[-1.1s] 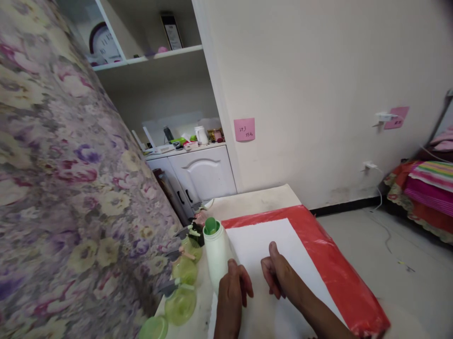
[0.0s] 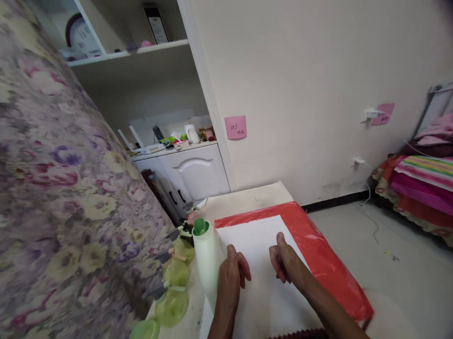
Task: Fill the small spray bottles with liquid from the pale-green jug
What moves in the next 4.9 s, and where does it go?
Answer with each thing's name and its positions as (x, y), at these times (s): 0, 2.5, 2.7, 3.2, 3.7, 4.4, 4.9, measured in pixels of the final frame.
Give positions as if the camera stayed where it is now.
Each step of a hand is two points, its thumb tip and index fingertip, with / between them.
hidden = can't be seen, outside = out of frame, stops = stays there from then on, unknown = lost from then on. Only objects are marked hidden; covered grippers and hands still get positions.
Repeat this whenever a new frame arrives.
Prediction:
pale-green detergent jug: (209, 262) (271, 244) (289, 245) (291, 248) stops
round yellow-green spray bottle: (171, 306) (183, 306) (219, 300) (253, 287) (251, 289) stops
grey trigger spray head with tube: (159, 291) (163, 291) (202, 277) (247, 266) (249, 267) (253, 272) (253, 272)
left hand: (230, 246)/(248, 276) (181, 292)/(175, 306) (213, 284)/(208, 287) (251, 274)/(249, 271) (256, 294)/(242, 270) (225, 280)/(223, 264) (230, 264)/(223, 253)
right hand: (280, 233)/(278, 272) (277, 261)/(279, 251) (297, 257)/(298, 251) (299, 261)/(300, 256) (313, 280)/(317, 267) (266, 317)/(267, 276) unknown

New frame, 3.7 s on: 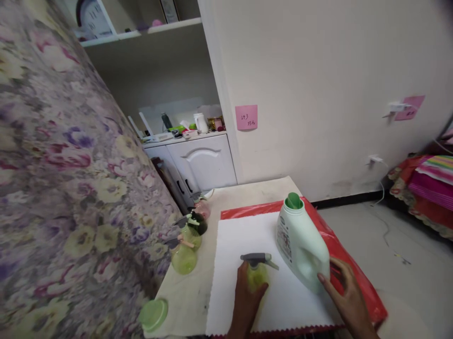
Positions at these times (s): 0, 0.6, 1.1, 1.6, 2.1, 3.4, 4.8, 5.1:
round yellow-green spray bottle: (257, 279) (258, 281) (258, 281) (258, 278) (264, 318) outside (287, 338) (283, 319)
grey trigger spray head with tube: (256, 258) (259, 263) (259, 263) (258, 259) (256, 273) (264, 293) (211, 308) (216, 292)
left hand: (263, 284)/(248, 260) (231, 268)/(228, 253) (236, 253)/(229, 242) (238, 259)/(240, 249) (259, 292)/(267, 281) (278, 311)/(274, 294) (228, 287)/(217, 281) (229, 278)/(219, 273)
right hand: (323, 276)/(327, 263) (272, 307)/(273, 267) unknown

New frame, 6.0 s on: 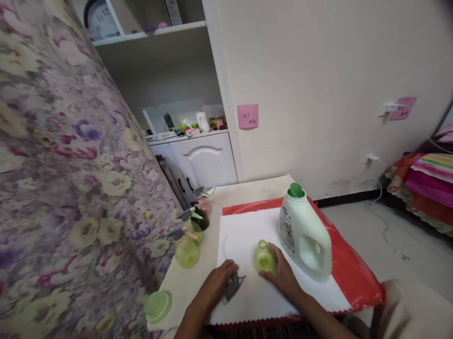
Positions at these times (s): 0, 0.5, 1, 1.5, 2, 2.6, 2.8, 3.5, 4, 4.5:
pale-green detergent jug: (305, 234) (305, 234) (305, 234) (304, 234) (307, 235) (334, 248) (337, 255) (336, 256) (334, 251) (336, 250)
left hand: (233, 271)/(233, 271) (236, 289)/(239, 271) (226, 292)/(236, 274) (264, 251)/(257, 238) (263, 249)/(261, 240) (265, 247)/(266, 239) stops
right hand: (264, 271)/(269, 244) (264, 273)/(272, 241) (322, 281)/(323, 258) (312, 242)/(312, 241) (316, 232)/(328, 248) (330, 234)/(339, 242) (324, 243)/(331, 248) (317, 250)/(325, 251) (312, 245)/(321, 244) (312, 243)/(323, 241)

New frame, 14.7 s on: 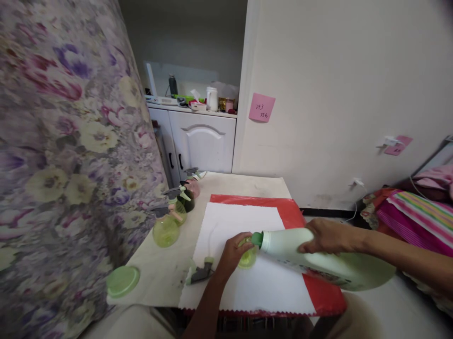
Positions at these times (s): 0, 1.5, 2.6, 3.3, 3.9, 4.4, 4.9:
pale-green detergent jug: (322, 258) (299, 229) (287, 226) stops
grey trigger spray head with tube: (200, 273) (200, 273) (200, 273) (208, 273) (210, 268) (210, 279) (234, 286)
left hand: (253, 244)/(254, 237) (252, 242)/(254, 238) (252, 246)/(250, 234) (206, 289)/(208, 267) (210, 278)/(208, 261) (210, 283)/(209, 270) (234, 285)/(232, 272)
right hand: (302, 250)/(308, 247) (311, 226)/(313, 236) (303, 248)/(306, 238) (263, 272)/(261, 249) (262, 268)/(262, 248) (261, 288)/(257, 276) (259, 301)/(254, 290)

